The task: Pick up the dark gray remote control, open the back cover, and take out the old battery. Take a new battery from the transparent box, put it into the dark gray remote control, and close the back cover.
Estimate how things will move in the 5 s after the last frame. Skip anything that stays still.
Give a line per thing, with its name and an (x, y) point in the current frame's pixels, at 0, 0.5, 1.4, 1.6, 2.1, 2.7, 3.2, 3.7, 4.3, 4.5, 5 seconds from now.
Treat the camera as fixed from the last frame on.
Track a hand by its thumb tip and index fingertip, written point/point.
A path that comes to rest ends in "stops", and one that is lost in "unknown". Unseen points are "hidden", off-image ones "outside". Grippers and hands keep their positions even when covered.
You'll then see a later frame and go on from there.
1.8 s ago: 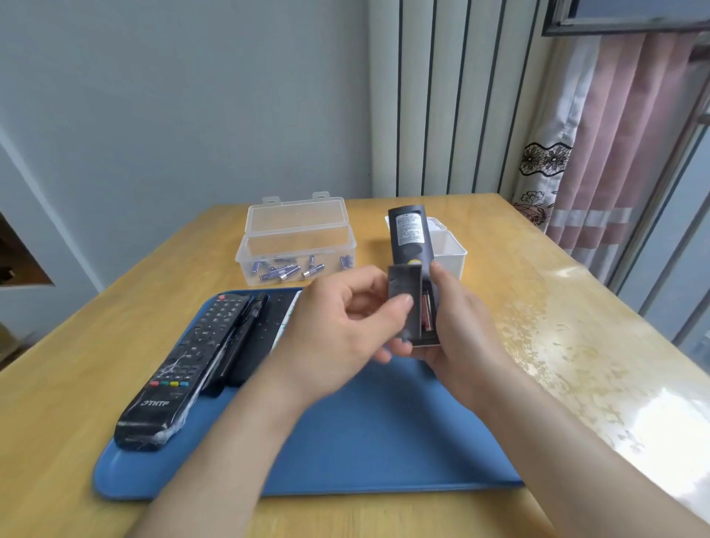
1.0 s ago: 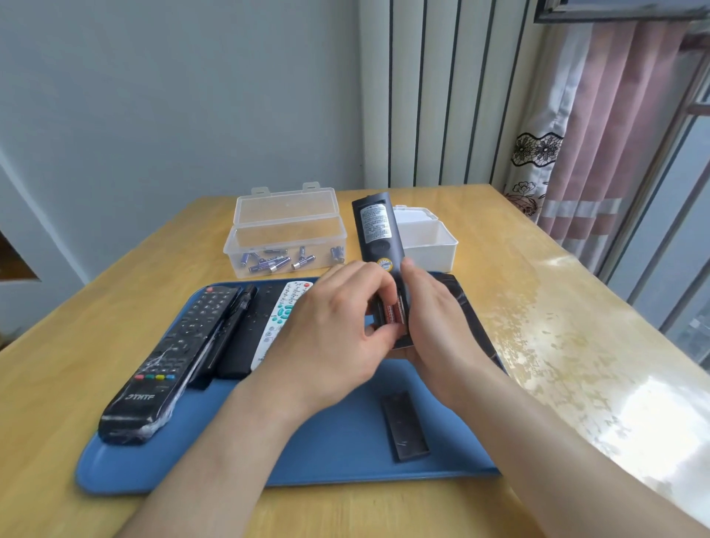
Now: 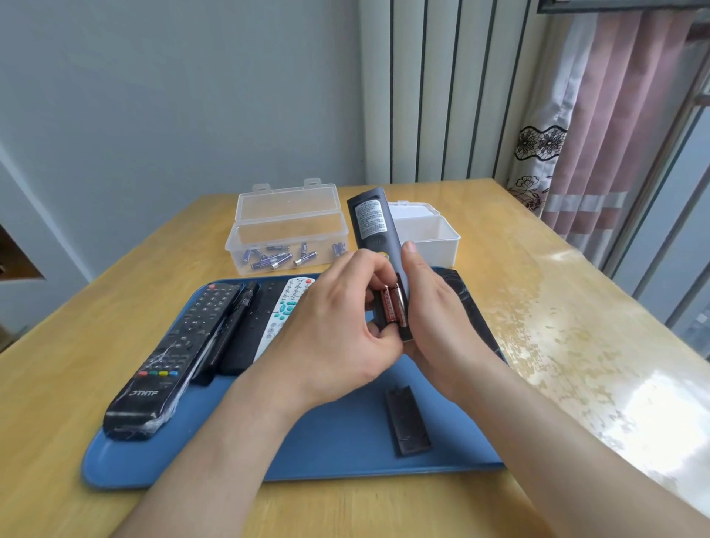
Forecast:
dark gray remote control with white face: (382, 262) (372, 262) (388, 278) (426, 296) (412, 300) (402, 309) (391, 313) (361, 363) (360, 354) stops
red battery: (387, 304) (378, 311) (346, 289) (339, 284) (367, 296) (365, 291) (351, 302) (339, 310) hidden hidden hidden
red battery: (398, 304) (391, 308) (417, 233) (424, 231) (411, 241) (393, 251) (388, 253) (345, 267) hidden hidden hidden
left hand: (391, 325)/(393, 285) (399, 331)/(390, 289) (334, 263)/(350, 245) (385, 267)/(395, 257) (413, 299)/(408, 231) (407, 273)/(393, 221) (390, 264)/(388, 261) (353, 275)/(373, 272) (409, 211)/(428, 201) (410, 212)/(437, 186) (290, 196)/(302, 208)
right hand: (404, 241)/(364, 277) (399, 244)/(369, 289) (414, 237)/(409, 243) (424, 219)/(410, 232) (412, 228)/(393, 241) (390, 235)/(387, 238) (390, 247)/(399, 247) (385, 273)/(378, 249) (442, 215)/(424, 211) (447, 207)/(428, 200) (342, 199)/(329, 204)

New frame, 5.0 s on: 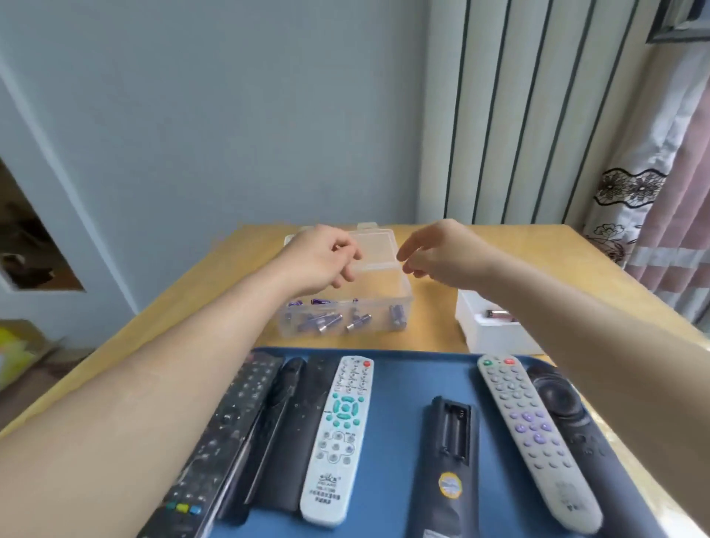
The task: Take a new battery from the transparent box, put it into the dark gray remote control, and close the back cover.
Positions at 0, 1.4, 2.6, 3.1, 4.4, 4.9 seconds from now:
dark gray remote control with white face: (448, 495) (448, 495) (437, 472) (435, 477) (421, 484) (403, 512)
purple and silver battery: hidden (396, 359) (466, 382) (459, 391) (450, 382) (409, 377)
purple and silver battery: hidden (380, 319) (407, 423) (408, 424) (388, 419) (346, 387)
left hand: (348, 249)/(360, 264) (403, 320)/(413, 332) (472, 421)/(483, 406) (471, 421)/(469, 384) (475, 414)/(452, 357) (417, 383)/(418, 345)
right hand: (411, 258)/(393, 262) (397, 355)/(450, 381) (465, 365)/(424, 383) (465, 364)/(426, 384) (457, 370)/(413, 382) (402, 402)/(380, 397)

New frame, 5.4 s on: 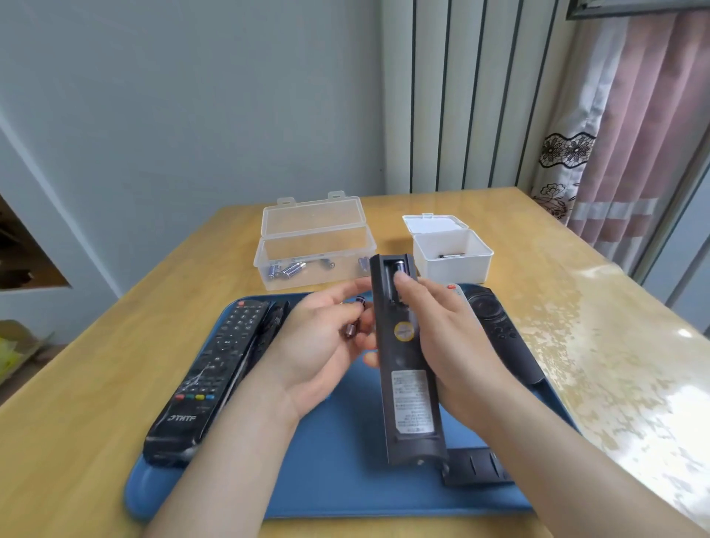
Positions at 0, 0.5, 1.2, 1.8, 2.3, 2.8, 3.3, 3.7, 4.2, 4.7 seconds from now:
dark gray remote control with white face: (407, 357) (409, 366) (403, 365) (397, 367) (402, 363) (393, 362) (478, 299) (470, 319) (453, 342) (424, 353)
dark gray battery cover: (478, 467) (478, 467) (478, 467) (478, 467) (478, 467) (478, 467) (478, 467) (444, 332) (391, 314) (367, 296)
purple and silver battery: (399, 277) (394, 291) (387, 290) (381, 292) (389, 287) (375, 283) (492, 229) (465, 250) (441, 272) (415, 283)
purple and silver battery: (354, 318) (346, 277) (368, 289) (365, 279) (380, 290) (366, 287) (479, 228) (453, 251) (430, 273) (403, 284)
left hand: (360, 304)/(383, 286) (338, 264)/(349, 256) (366, 285)/(377, 280) (381, 286)/(374, 246) (381, 286)/(379, 255) (367, 273)/(367, 263) (487, 447)/(471, 419) (425, 338)/(443, 343) (407, 336)/(408, 290) (362, 279)/(371, 287)
right hand: (390, 282)/(371, 295) (390, 288)/(376, 308) (390, 286)/(373, 310) (392, 283)/(360, 308) (396, 280)/(366, 308) (367, 295)/(354, 291) (475, 238)/(465, 242) (449, 259)/(440, 265) (403, 312)/(410, 299) (409, 280)/(390, 294)

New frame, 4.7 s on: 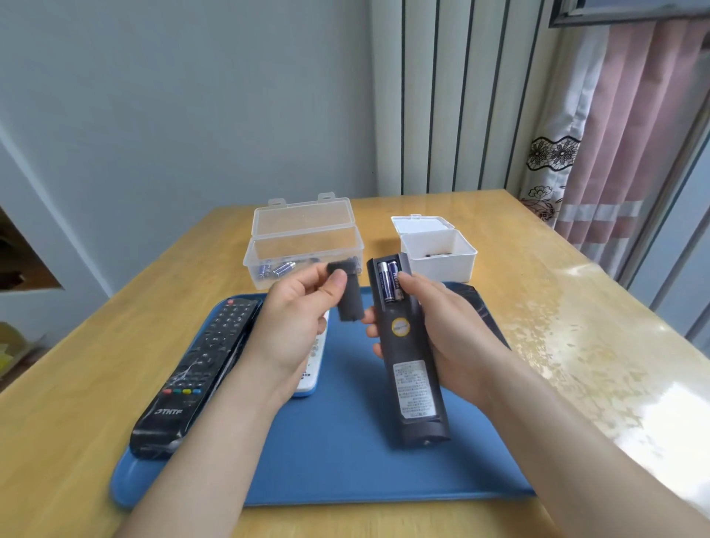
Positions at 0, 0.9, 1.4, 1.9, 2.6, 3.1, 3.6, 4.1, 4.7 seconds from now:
dark gray remote control with white face: (405, 346) (385, 359) (373, 359) (375, 361) (383, 370) (386, 369) (384, 370) (355, 265) (398, 334)
dark gray battery cover: (346, 289) (364, 290) (347, 284) (347, 288) (345, 300) (354, 297) (358, 297) hidden hidden
left hand: (344, 275)/(353, 282) (365, 281)/(368, 257) (329, 271)/(337, 257) (338, 265)/(341, 257) (332, 266)/(333, 259) (346, 273)/(347, 262) (360, 291)/(357, 259) (359, 283)/(364, 251) (426, 402)/(433, 352)
right hand: (390, 276)/(372, 290) (375, 282)/(345, 297) (335, 298)/(328, 295) (341, 298)/(332, 305) (333, 313)/(338, 315) (337, 318)/(344, 308) (346, 328)/(357, 312) (429, 264)/(421, 245) (434, 317)/(426, 289)

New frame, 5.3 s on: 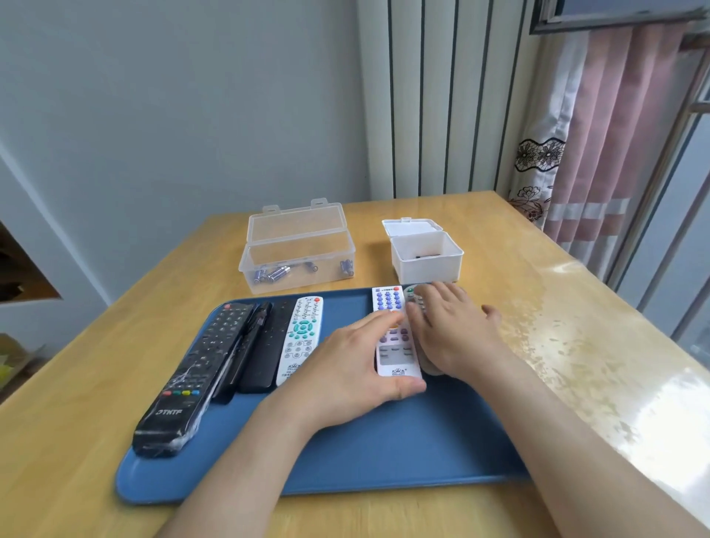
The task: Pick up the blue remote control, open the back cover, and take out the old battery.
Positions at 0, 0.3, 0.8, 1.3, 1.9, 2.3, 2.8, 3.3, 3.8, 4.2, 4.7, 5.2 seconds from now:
dark gray remote control with white face: (394, 333) (379, 339) stops
blue remote control with white face: (300, 338) (300, 338) (320, 328) (297, 369) (292, 385) (302, 359) (324, 304) (349, 289) (380, 272) (368, 276) (349, 284) (349, 287)
blue battery cover with round sticker: hidden hidden hidden hidden hidden hidden (336, 343) (344, 334) (322, 394) (334, 447) stops
purple battery: hidden hidden hidden hidden hidden hidden hidden hidden (372, 300) (364, 305) (347, 313) (343, 312)
purple battery: hidden hidden hidden hidden hidden hidden hidden hidden (384, 302) (376, 306) (357, 312) (355, 314)
left hand: (423, 374)/(411, 306) (341, 334)/(319, 316) (340, 344)/(321, 313) (278, 253)/(288, 261) (326, 350)/(299, 335) (321, 328)/(310, 308) (321, 296)/(321, 257) (353, 314)/(338, 264) (343, 394)/(361, 378) (350, 406)/(368, 400) (345, 324)/(337, 307) (343, 313)/(328, 298)
right hand: (414, 296)/(417, 295) (358, 338)/(357, 334) (359, 352)/(353, 331) (333, 253)/(317, 258) (306, 328)/(312, 321) (319, 308)/(315, 300) (327, 312)/(303, 320) (348, 306)/(319, 290) (387, 258)/(354, 279) (377, 262)/(344, 284) (357, 262)/(316, 296) (355, 265)/(317, 289)

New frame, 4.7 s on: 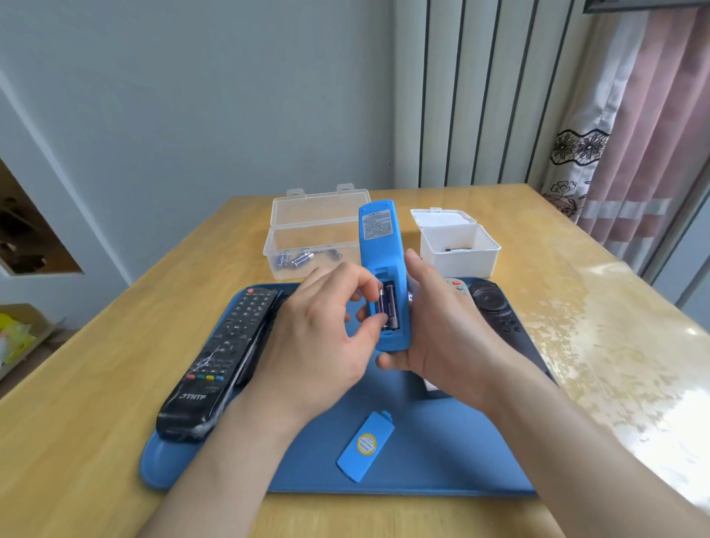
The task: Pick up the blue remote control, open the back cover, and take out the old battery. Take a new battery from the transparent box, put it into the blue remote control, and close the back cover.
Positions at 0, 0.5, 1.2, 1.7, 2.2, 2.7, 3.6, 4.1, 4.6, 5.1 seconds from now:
blue remote control with white face: (385, 274) (385, 277) (369, 287) (378, 275) (366, 274) (366, 290) (351, 300) (344, 299) (374, 343) (374, 348)
purple battery: (382, 305) (379, 304) (364, 312) (374, 294) (315, 271) (326, 304) hidden hidden hidden hidden
purple battery: (392, 305) (389, 306) (377, 318) (386, 304) (398, 271) (368, 268) (346, 271) (344, 268) (322, 306) hidden
left hand: (379, 317)/(374, 299) (377, 305)/(366, 288) (360, 296)/(353, 281) (380, 299)/(377, 275) (371, 283)/(364, 246) (372, 286)/(360, 278) (358, 287)/(351, 242) (351, 269)/(340, 266) (331, 272)/(339, 289) (441, 237)/(478, 239)
right hand: (395, 251)/(348, 286) (393, 254)/(349, 278) (379, 262)/(339, 298) (382, 275)/(349, 285) (381, 272)/(376, 265) (362, 253)/(350, 257) (347, 263)/(327, 266) (342, 274)/(336, 269) (372, 297)/(365, 272) (441, 263)/(429, 250)

